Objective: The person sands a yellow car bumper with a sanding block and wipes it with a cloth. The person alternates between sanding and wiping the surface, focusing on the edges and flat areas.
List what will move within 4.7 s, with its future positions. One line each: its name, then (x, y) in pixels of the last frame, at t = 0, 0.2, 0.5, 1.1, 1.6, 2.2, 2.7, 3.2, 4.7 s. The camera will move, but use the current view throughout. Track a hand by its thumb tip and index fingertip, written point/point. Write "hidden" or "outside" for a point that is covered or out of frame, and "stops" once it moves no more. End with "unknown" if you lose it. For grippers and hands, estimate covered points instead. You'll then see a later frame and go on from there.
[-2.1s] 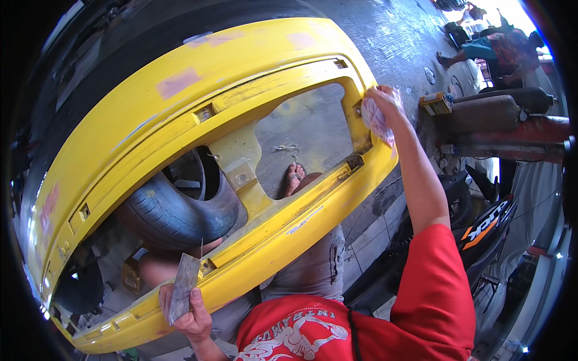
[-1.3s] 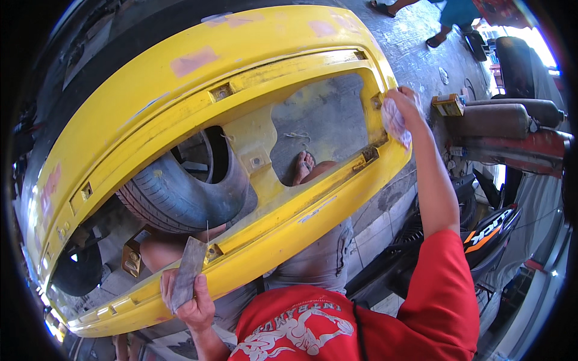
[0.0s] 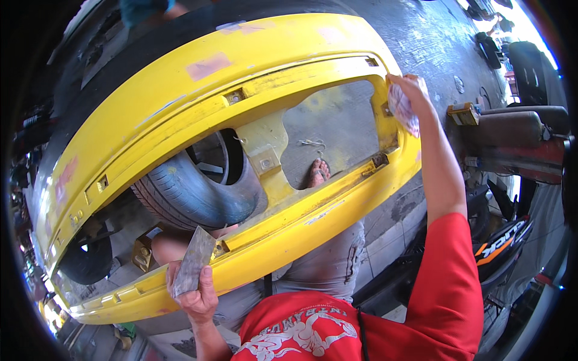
yellow car bumper: (221, 112) (220, 112) (220, 112) (199, 132) (216, 113) (207, 111) (213, 112) (209, 111) (207, 126)
pinkish white cloth: (402, 109) (396, 93) (400, 113) (412, 162) (392, 171) (381, 83) (399, 154) (385, 90) (417, 168)
flat gray metal scraper: (193, 262) (188, 261) (192, 254) (212, 248) (201, 248) (181, 247) (189, 241) (181, 246) (203, 241)
left hand: (203, 267)/(199, 262) (201, 269)/(194, 262) (205, 264)/(198, 260) (212, 259)/(206, 252) (206, 258)/(200, 255) (195, 258)/(188, 254) (202, 254)/(193, 250) (198, 258)/(190, 252) (210, 255)/(200, 254)
right hand: (389, 78)/(395, 85) (381, 63)/(386, 69) (390, 84)/(395, 86) (411, 131)/(412, 129) (399, 159)/(401, 142) (370, 67)/(370, 53) (396, 166)/(400, 153) (378, 72)/(380, 64) (403, 142)/(408, 136)

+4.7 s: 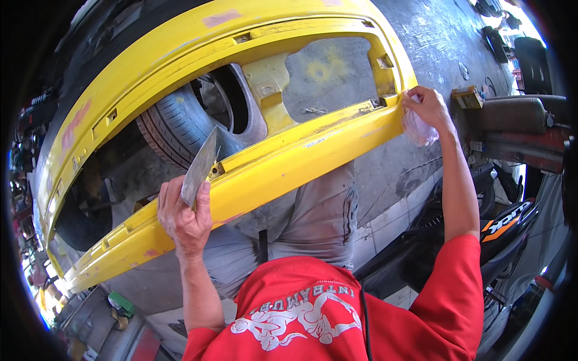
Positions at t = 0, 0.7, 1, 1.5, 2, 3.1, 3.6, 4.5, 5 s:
pinkish white cloth: (418, 126) (408, 111) (390, 54) (397, 74) (407, 130) (403, 109) (398, 86) (395, 77) (385, 55)
flat gray metal scraper: (200, 167) (206, 170) (196, 176) (193, 178) (212, 181) (208, 172) (200, 171) (204, 177) (202, 187)
left hand: (205, 181)/(195, 181) (205, 184)/(199, 181) (203, 187)/(195, 186) (202, 188)/(194, 185) (210, 188)/(204, 181) (207, 184)/(198, 183) (204, 183)/(198, 184) (204, 188)/(200, 183) (209, 193)/(204, 188)
right hand: (403, 99)/(408, 96) (401, 80)/(399, 75) (383, 33)/(378, 29) (391, 49)/(386, 45) (404, 101)/(401, 97) (400, 80)/(406, 82) (393, 58)/(401, 63) (388, 48)/(396, 51) (383, 42)/(392, 37)

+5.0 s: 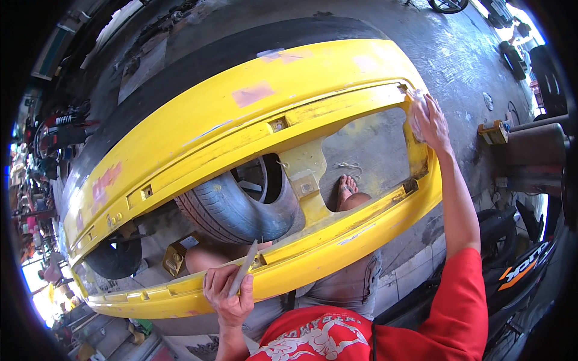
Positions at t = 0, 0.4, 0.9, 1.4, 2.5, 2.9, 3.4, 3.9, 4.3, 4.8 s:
yellow car bumper: (260, 139) (259, 140) (258, 138) (258, 139) (257, 139) (257, 139) (258, 139) (219, 150) (177, 179) (181, 179)
pinkish white cloth: (417, 116) (365, 97) (403, 92) (416, 106) (417, 103) (418, 103) (417, 103) (415, 100) (424, 97) hidden
flat gray metal scraper: (243, 268) (252, 268) (233, 261) (234, 264) (233, 261) (232, 261) (233, 262) (255, 255) (255, 256) (254, 266)
left hand: (250, 274)/(244, 268) (251, 274)/(245, 267) (244, 271)/(236, 266) (244, 273)/(236, 267) (244, 271)/(236, 265) (244, 271)/(235, 265) (244, 271)/(236, 266) (255, 267)/(248, 264) (258, 262)/(254, 257) (258, 268)/(253, 266)
right hand: (416, 103)/(424, 94) (368, 88)/(370, 87) (401, 78)/(406, 80) (396, 85)/(409, 77) (403, 74)/(406, 71) (404, 74)/(408, 71) (405, 75)/(410, 71) (412, 77)/(413, 73) (412, 75)/(405, 74) (428, 102)/(422, 99)

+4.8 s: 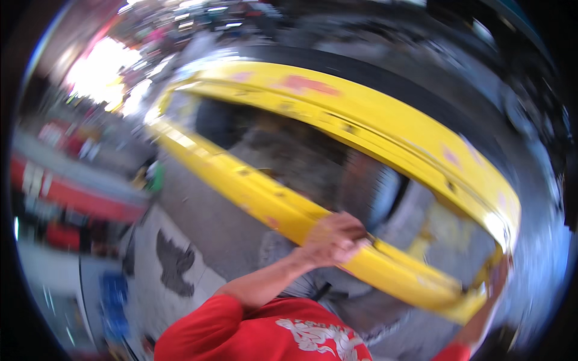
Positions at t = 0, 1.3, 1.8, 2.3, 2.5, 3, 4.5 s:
yellow car bumper: (388, 149) (430, 177) (421, 171) (430, 178) (427, 178) (428, 177) (434, 180)
pinkish white cloth: hidden (494, 251) (491, 247) (477, 210) (495, 241) (491, 261) (453, 316)
flat gray metal scraper: (363, 238) (358, 226) (368, 244) (359, 236) (354, 227) (352, 220) (364, 231)
left hand: (364, 242)/(362, 237) (355, 236)/(350, 230) (357, 243)/(357, 237) (355, 239)/(353, 232) (353, 236)/(349, 229) (350, 233)/(345, 225) (356, 234)/(356, 230)
right hand: (505, 256)/(503, 251) (505, 235)/(507, 234) (504, 228)/(501, 235) (480, 206)/(480, 207) (503, 224)/(502, 226) (502, 247)/(503, 246) (470, 296)/(472, 295)

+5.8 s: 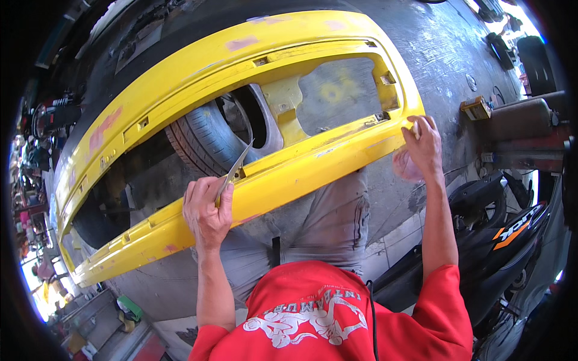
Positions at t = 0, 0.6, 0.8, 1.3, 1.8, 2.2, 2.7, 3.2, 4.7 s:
yellow car bumper: (237, 78) (227, 81) (227, 80) (225, 82) (225, 81) (230, 81) (229, 81) (237, 79) (207, 87)
pinkish white cloth: (407, 163) (374, 165) (349, 171) (413, 133) (357, 139) (260, 184) (349, 148) (357, 148) (419, 133)
flat gray metal scraper: (234, 171) (235, 176) (235, 176) (238, 175) (236, 175) (204, 173) (213, 168) (208, 173) (233, 168)
right hand: (403, 128)/(409, 122) (360, 142)/(365, 135) (335, 154)/(338, 147) (398, 99)/(408, 90) (355, 149)/(363, 128) (276, 194)/(269, 173) (349, 140)/(355, 140) (357, 141)/(361, 132) (400, 121)/(410, 109)

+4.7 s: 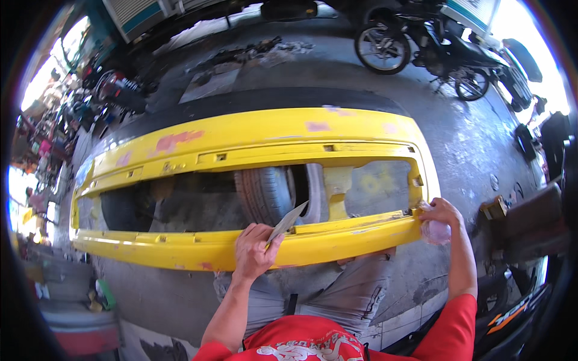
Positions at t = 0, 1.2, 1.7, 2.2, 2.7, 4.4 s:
yellow car bumper: (287, 154) (315, 153) (314, 152) (311, 153) (310, 153) (207, 155)
left hand: (280, 236)/(273, 237) (275, 233)/(265, 238) (275, 234)/(265, 237) (275, 234)/(267, 236) (277, 235)/(269, 238) (305, 233)/(300, 229)
right hand: (421, 217)/(432, 208) (418, 211)/(426, 204) (420, 210)/(426, 203) (421, 211)/(427, 205) (427, 198)/(436, 193) unknown

